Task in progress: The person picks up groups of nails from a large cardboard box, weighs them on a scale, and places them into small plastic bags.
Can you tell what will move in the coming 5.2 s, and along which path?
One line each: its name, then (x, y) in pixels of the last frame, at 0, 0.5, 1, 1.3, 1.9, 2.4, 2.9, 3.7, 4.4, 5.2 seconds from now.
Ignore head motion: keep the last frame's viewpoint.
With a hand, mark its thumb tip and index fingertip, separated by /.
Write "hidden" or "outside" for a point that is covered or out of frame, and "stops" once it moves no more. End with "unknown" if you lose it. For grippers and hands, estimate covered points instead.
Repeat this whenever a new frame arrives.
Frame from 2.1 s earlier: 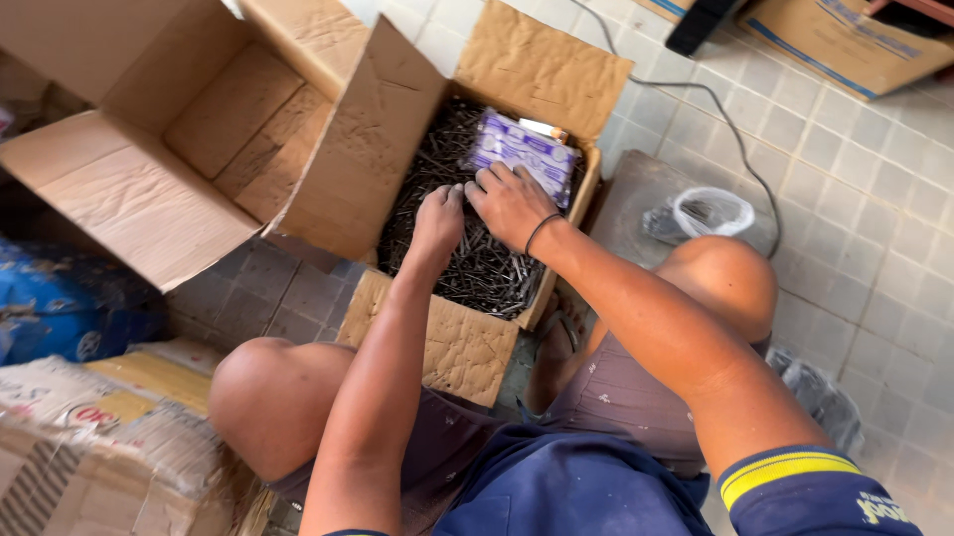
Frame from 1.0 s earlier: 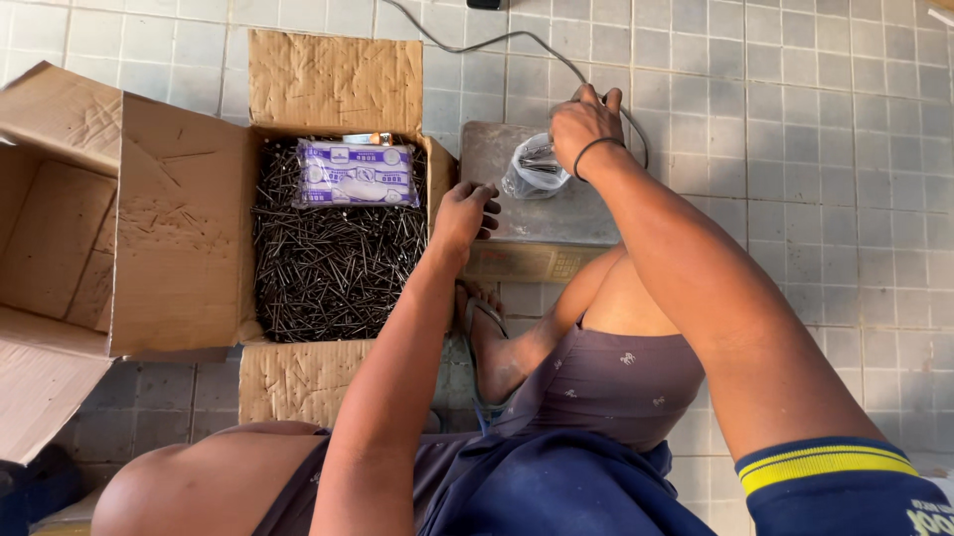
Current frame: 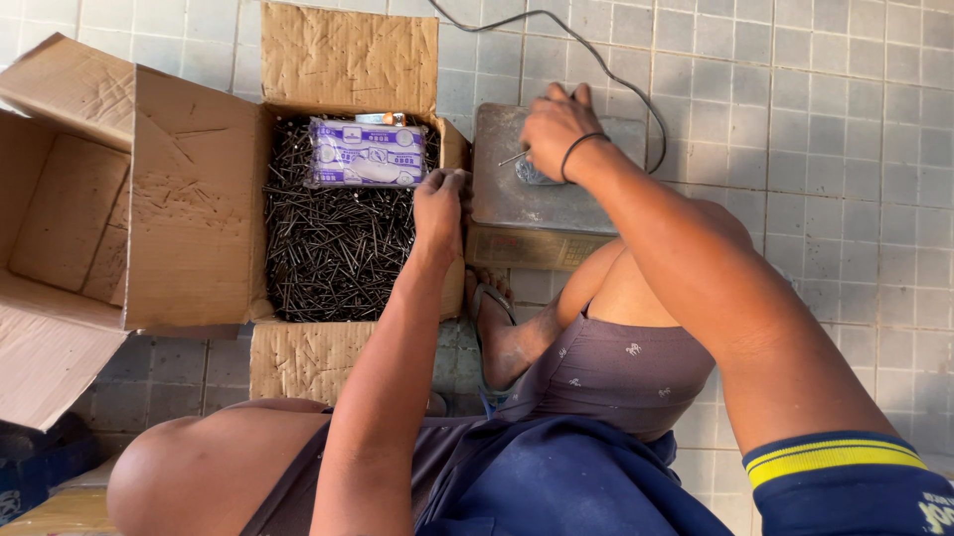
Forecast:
small clear plastic bag of nails: (534, 170) (534, 170) (534, 170) (534, 170) (534, 170) (534, 170) (552, 152) (328, 270) (298, 268) (285, 264)
left hand: (460, 175)/(465, 179) (366, 152)/(377, 151) (412, 177)/(423, 177) (407, 180)/(413, 183) (388, 171)/(396, 175) (409, 154)/(412, 155) (535, 151)/(527, 146) (305, 277)/(296, 277) (271, 272)/(264, 279) (225, 257)/(218, 264)
right hand: (528, 161)/(530, 161) (483, 145)/(477, 136) (551, 142)/(554, 140) (545, 143)/(547, 141) (465, 165)/(468, 156) (507, 105)/(520, 84) (570, 140)/(579, 126) (362, 226)/(343, 207) (337, 212)/(333, 192) (323, 288)/(323, 244)

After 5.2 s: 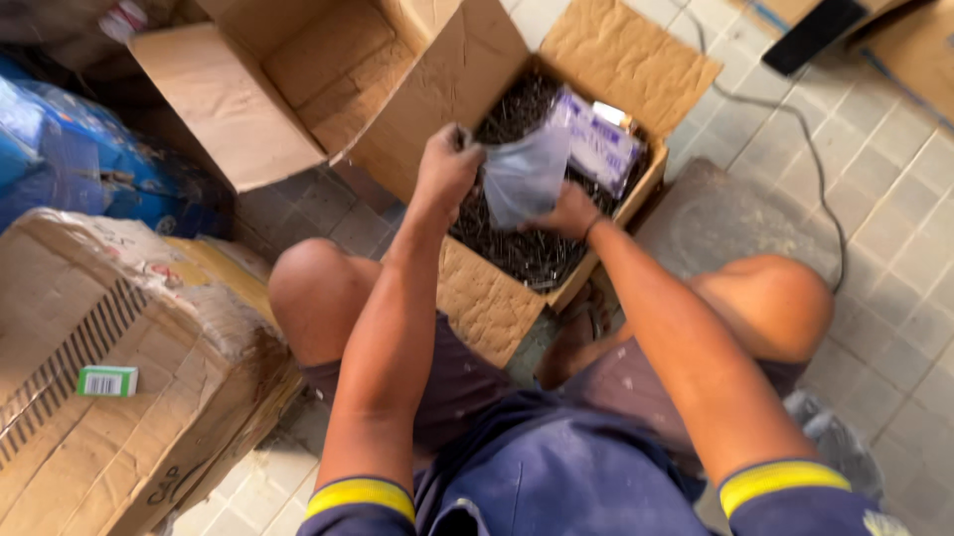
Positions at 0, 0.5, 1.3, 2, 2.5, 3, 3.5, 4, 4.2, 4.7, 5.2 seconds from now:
small clear plastic bag of nails: (523, 182) (516, 160) (525, 168) (548, 153) (533, 159) (533, 153) (512, 169) (522, 153) (531, 157) (522, 163) (537, 162)
left hand: (479, 149)/(473, 151) (467, 135)/(459, 128) (508, 216)/(505, 208) (522, 186)/(528, 185) (514, 199)/(494, 185) (513, 199)/(494, 183) (511, 204)/(495, 200) (511, 213)/(498, 198) (516, 211)/(502, 195) (512, 194)/(514, 188) (515, 164)/(510, 179)
right hand: (512, 220)/(527, 187) (535, 194)/(543, 180) (528, 204)/(543, 191) (543, 172)/(557, 184) (529, 190)/(551, 164) (539, 187)/(551, 177) (538, 202)/(548, 199) (541, 189)/(551, 187) (556, 193)/(565, 186) (540, 185)/(538, 175) (551, 169)/(560, 156)

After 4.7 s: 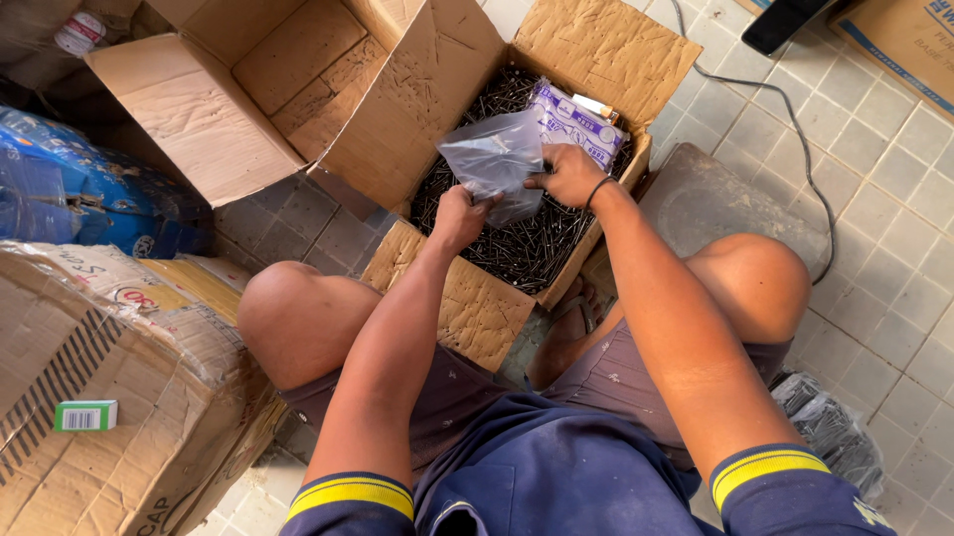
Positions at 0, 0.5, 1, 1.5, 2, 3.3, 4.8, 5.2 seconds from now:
small clear plastic bag of nails: (498, 168) (515, 167) (511, 175) (506, 167) (513, 170) (517, 176) (531, 177) (525, 177)
left hand: (496, 193)/(497, 186) (496, 163)/(492, 179) (512, 162)/(493, 172) (494, 218)/(481, 185) (513, 218)/(501, 196) (513, 223)/(505, 198) (508, 154)/(517, 158) (498, 138)/(504, 142)
right hand: (524, 182)/(522, 172) (533, 165)/(542, 151) (515, 186)/(528, 176) (517, 207)/(530, 185) (532, 191)/(529, 192) (516, 213)/(527, 195) (569, 117)/(578, 120) (562, 160)/(553, 141)

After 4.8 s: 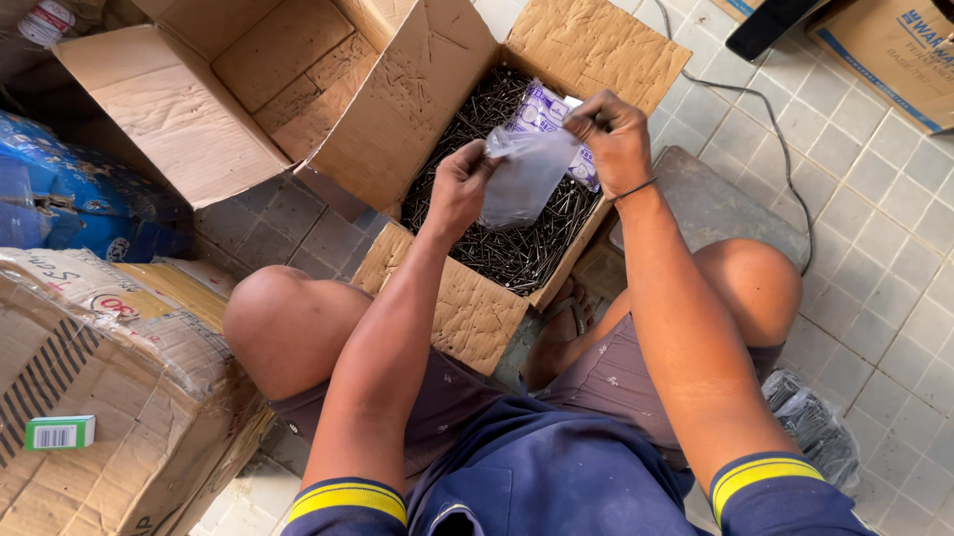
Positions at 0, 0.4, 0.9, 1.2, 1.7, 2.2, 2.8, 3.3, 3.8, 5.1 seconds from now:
small clear plastic bag of nails: (523, 179) (518, 179) (511, 172) (508, 166) (521, 191) (516, 198) (501, 195) (506, 194) (506, 193) (506, 203)
left hand: (501, 155)/(509, 160) (491, 139)/(497, 143) (513, 213)/(489, 170) (509, 191)/(507, 176) (509, 179)/(521, 171) (470, 190)/(483, 198) (480, 136)/(472, 118) (484, 172)/(477, 164) (503, 193)/(495, 178) (515, 208)/(499, 198)
right hand: (562, 119)/(571, 123) (555, 163)/(546, 143) (517, 203)/(532, 192) (514, 188)/(528, 180) (548, 165)/(542, 164) (564, 160)/(545, 161) (526, 196)/(526, 177) (523, 189)/(529, 183) stops

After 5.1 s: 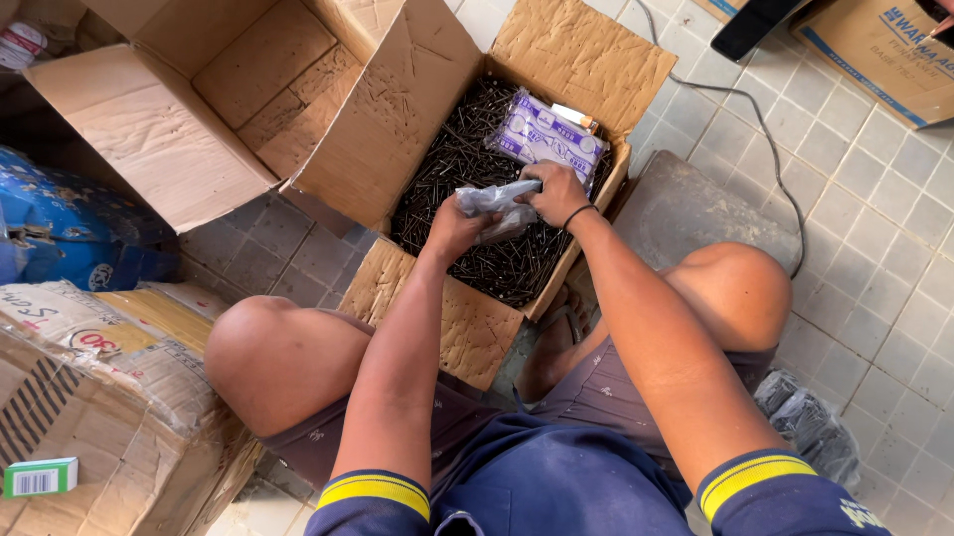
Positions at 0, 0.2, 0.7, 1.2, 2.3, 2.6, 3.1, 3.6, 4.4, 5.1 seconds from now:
left hand: (508, 214)/(491, 204) (497, 206)/(484, 196) (505, 213)/(492, 212) (494, 214)/(480, 213) (490, 202)/(488, 198) (502, 204)/(493, 201) (507, 196)/(497, 189) (498, 183)/(497, 185) (493, 188)/(494, 189) (477, 195)/(468, 171)
right hand: (513, 194)/(522, 186) (511, 193)/(520, 186) (509, 206)/(514, 191) (505, 217)/(502, 205) (522, 200)/(519, 187) (512, 207)/(514, 192) (513, 197)/(523, 194) (510, 208)/(505, 213) (496, 203)/(507, 194) (500, 192)/(506, 179)

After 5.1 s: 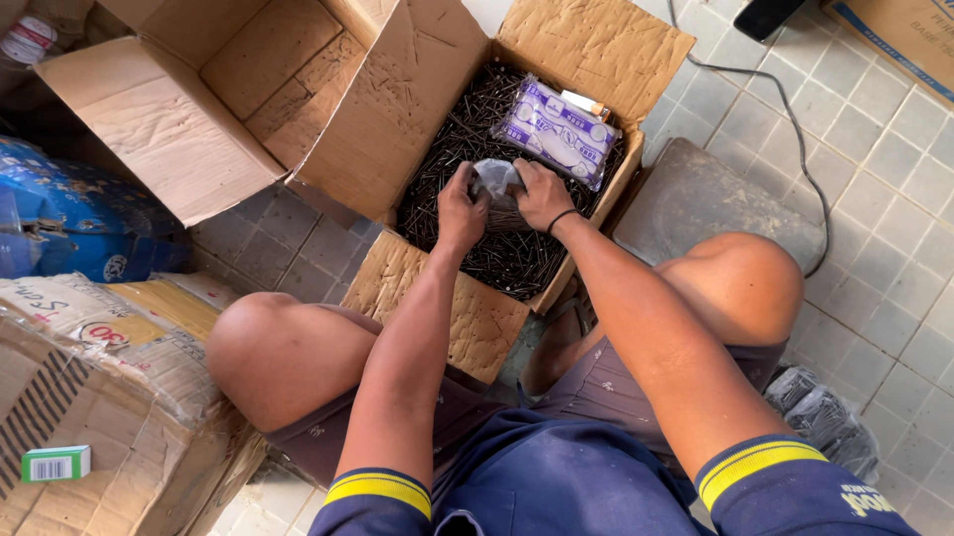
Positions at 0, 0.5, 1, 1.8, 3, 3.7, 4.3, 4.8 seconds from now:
left hand: (482, 183)/(472, 158) (507, 203)/(504, 194) (515, 214)/(507, 206) (496, 195)/(501, 188) (498, 192)/(501, 198) (491, 203)/(486, 167) (489, 194)/(487, 197) (491, 197)/(492, 195)
right hand: (505, 180)/(512, 167) (505, 184)/(505, 171) (496, 193)/(504, 171) (511, 192)/(507, 183) (517, 191)/(510, 181) (503, 189)/(494, 178) stops

